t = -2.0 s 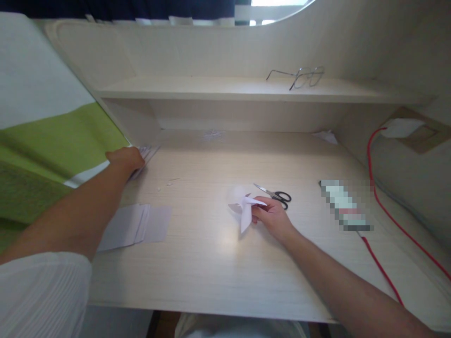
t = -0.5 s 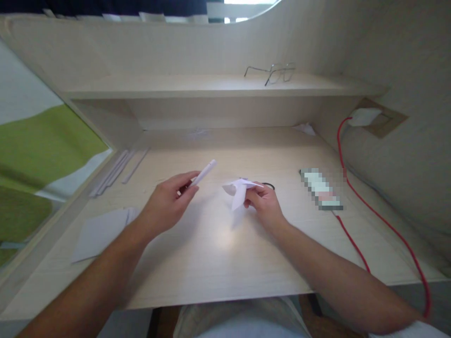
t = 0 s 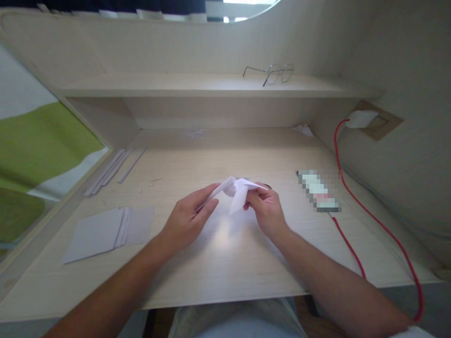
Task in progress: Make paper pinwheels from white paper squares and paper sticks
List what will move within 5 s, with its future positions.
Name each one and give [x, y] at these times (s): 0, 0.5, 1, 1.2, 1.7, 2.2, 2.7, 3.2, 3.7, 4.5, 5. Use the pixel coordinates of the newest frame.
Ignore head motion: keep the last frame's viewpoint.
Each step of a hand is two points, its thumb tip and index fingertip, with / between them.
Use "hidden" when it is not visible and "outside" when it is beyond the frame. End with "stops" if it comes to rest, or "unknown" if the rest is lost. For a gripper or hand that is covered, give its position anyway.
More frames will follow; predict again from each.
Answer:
white paper pinwheel head: [240, 190] [239, 187] [238, 185] [229, 170] [194, 149] [206, 143] [273, 124] [279, 127] [286, 131] stops
rolled white paper stick: [217, 191] [220, 191] [222, 192] [209, 183] [218, 188] [230, 173] [282, 142] hidden hidden [293, 148] [293, 148]
left hand: [216, 202]/[221, 185] [217, 201]/[224, 187] [221, 206]/[223, 191] [217, 193]/[217, 184] [213, 168]/[207, 168] [228, 183]/[224, 181] [235, 194]/[234, 191] [235, 195]/[234, 192] [234, 195]/[233, 191] [146, 213]/[147, 205] [140, 221]/[147, 212]
right hand: [244, 192]/[246, 200] [243, 191]/[245, 198] [242, 191]/[246, 196] [238, 192]/[245, 197] [225, 205]/[225, 206] [241, 188]/[241, 190] [289, 156]/[291, 157] unknown

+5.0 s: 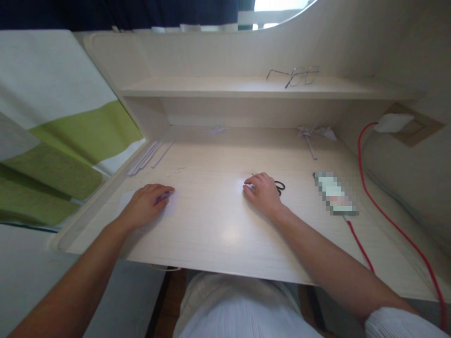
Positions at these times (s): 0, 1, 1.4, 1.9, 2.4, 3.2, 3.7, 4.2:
small white paper square: [169, 200] [172, 200] [172, 200] [172, 200] [170, 201] [238, 183] [240, 189] [235, 185]
left hand: [168, 199]/[173, 193] [170, 212]/[170, 208] [170, 208]/[178, 196] [175, 205]/[178, 199] [167, 203]/[167, 206] [226, 180]/[222, 181] [232, 183]/[228, 183] [230, 186]/[226, 182]
right hand: [246, 186]/[245, 187] [242, 190]/[240, 191] [242, 190]/[240, 191] [242, 190]/[240, 191] [242, 190]/[240, 191] [251, 177]/[251, 173] [257, 181]/[253, 176] [244, 197]/[239, 198]

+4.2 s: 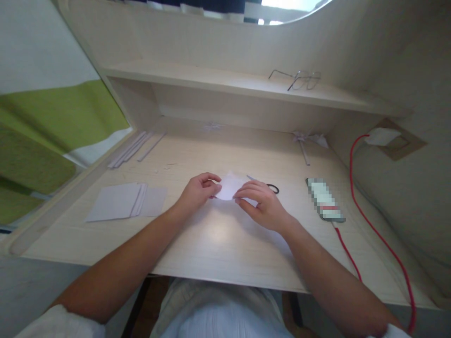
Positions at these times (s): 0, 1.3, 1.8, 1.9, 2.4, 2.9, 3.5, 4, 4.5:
small white paper square: [230, 188] [234, 218] stops
left hand: [224, 188]/[221, 183] [225, 226]/[229, 226] [229, 225]/[228, 223] [228, 225]/[228, 221] [226, 224]/[231, 218] [226, 224]/[232, 220] [228, 224]/[233, 222] [226, 220]/[232, 220] [228, 226]/[233, 218]
right hand: [239, 201]/[233, 202] [242, 212]/[239, 215] stops

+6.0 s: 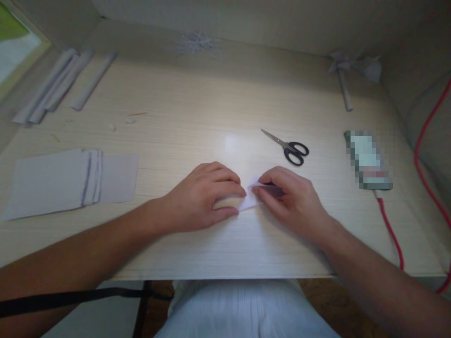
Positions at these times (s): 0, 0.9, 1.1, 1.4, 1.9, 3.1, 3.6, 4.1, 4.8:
small white paper square: [249, 197] [249, 195] [248, 196] [247, 197] [249, 197] [249, 197] [253, 194] [265, 196] [259, 198]
left hand: [238, 211]/[245, 200] [234, 208]/[247, 210] [233, 209]/[244, 212] [226, 206]/[238, 214] [232, 210]/[244, 213] [232, 212]/[240, 217] [234, 214]/[241, 218] stops
right hand: [260, 189]/[260, 191] [259, 186]/[259, 189] [259, 186]/[260, 189] [259, 186]/[259, 188] [259, 186]/[259, 188] [260, 188]/[259, 189] [258, 186]/[259, 180] [237, 266]/[247, 211] [261, 237]/[273, 197]

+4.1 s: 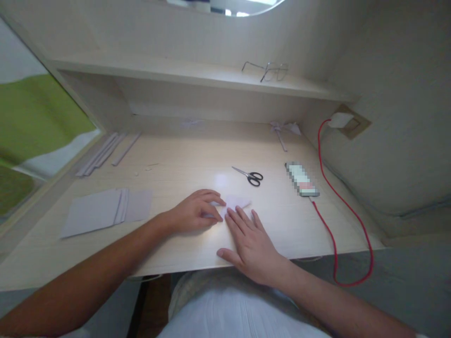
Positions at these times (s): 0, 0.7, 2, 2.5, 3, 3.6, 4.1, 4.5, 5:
small white paper square: [235, 204] [231, 205] [230, 196] [227, 190] [221, 186] [227, 181] [224, 182] [225, 185] [224, 188]
left hand: [217, 219]/[222, 221] [217, 220]/[222, 221] [222, 200]/[225, 194] [219, 188]/[220, 184] [217, 182]/[213, 184] [220, 182]/[216, 189] [215, 183]/[212, 189] [221, 192]/[214, 198] [220, 195]/[215, 199]
right hand: [219, 251]/[225, 216] [235, 232]/[243, 206] [231, 227]/[230, 208] [232, 192]/[230, 188] [227, 186]/[230, 193] [229, 190]/[231, 192] [229, 193]/[231, 197] [227, 195]/[228, 199] [227, 198]/[227, 202]

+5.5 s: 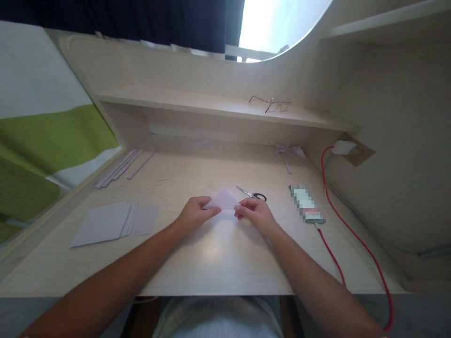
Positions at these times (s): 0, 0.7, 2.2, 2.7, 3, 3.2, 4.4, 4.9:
small white paper square: [224, 202] [229, 206] [218, 207] [221, 209] [222, 218] stops
left hand: [222, 210]/[217, 214] [219, 207]/[221, 207] [216, 201]/[216, 201] [223, 212]/[224, 212] [228, 218]/[228, 221] [224, 216]/[227, 216] [223, 212]/[224, 215] [222, 210]/[222, 211]
right hand: [234, 208]/[235, 210] [234, 211]/[233, 207] [235, 221]/[223, 210] [229, 219]/[226, 219] [230, 215]/[229, 217] [229, 216]/[230, 222] [229, 217]/[230, 210] [229, 213]/[231, 217]

